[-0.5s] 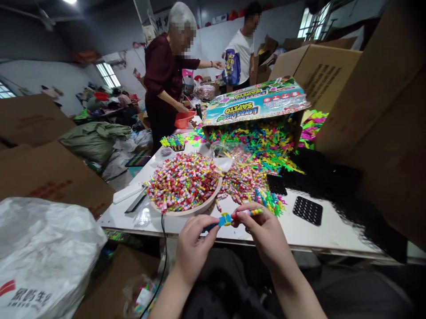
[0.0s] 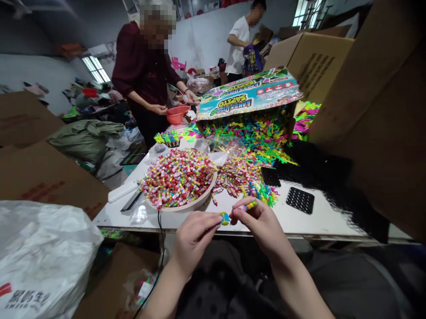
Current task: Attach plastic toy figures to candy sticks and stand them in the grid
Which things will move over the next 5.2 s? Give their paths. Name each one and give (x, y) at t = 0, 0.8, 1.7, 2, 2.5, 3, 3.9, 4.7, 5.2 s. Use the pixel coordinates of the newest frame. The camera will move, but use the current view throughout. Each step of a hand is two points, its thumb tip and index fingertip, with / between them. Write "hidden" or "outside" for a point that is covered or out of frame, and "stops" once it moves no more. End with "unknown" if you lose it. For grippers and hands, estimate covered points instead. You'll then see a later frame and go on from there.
blue plastic toy figure: (224, 218) (226, 223) (245, 214) (263, 208) (301, 195) (310, 207) (280, 195) hidden hidden
multicolored candy stick: (244, 208) (244, 215) (263, 240) (268, 233) (286, 210) (291, 216) (277, 210) hidden hidden
black grid holding toy-topped candy sticks: (260, 200) (260, 200) (260, 200) (259, 208) (266, 199) (275, 200) (269, 195) (270, 196) (275, 196)
left hand: (217, 226)/(225, 220) (218, 234)/(228, 226) (236, 221)/(236, 206) (248, 226)/(253, 224) (270, 227)/(271, 222) (265, 236)/(276, 223) stops
right hand: (233, 211)/(234, 209) (235, 214)/(235, 214) (264, 240)/(258, 242) (268, 234)/(262, 232) (281, 213)/(284, 211) (285, 212)/(291, 212) (272, 208)/(275, 208) stops

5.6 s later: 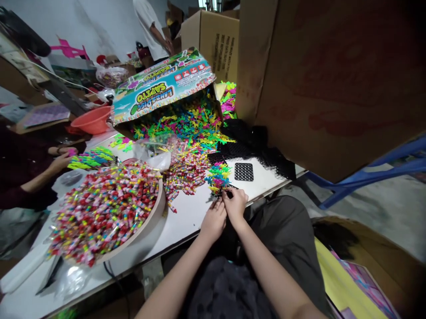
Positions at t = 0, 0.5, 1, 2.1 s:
black grid holding toy-topped candy sticks: (219, 187) (216, 196) stops
left hand: (225, 219)/(229, 204) (212, 223)/(216, 212) (207, 186)/(209, 180) (211, 187)/(212, 184)

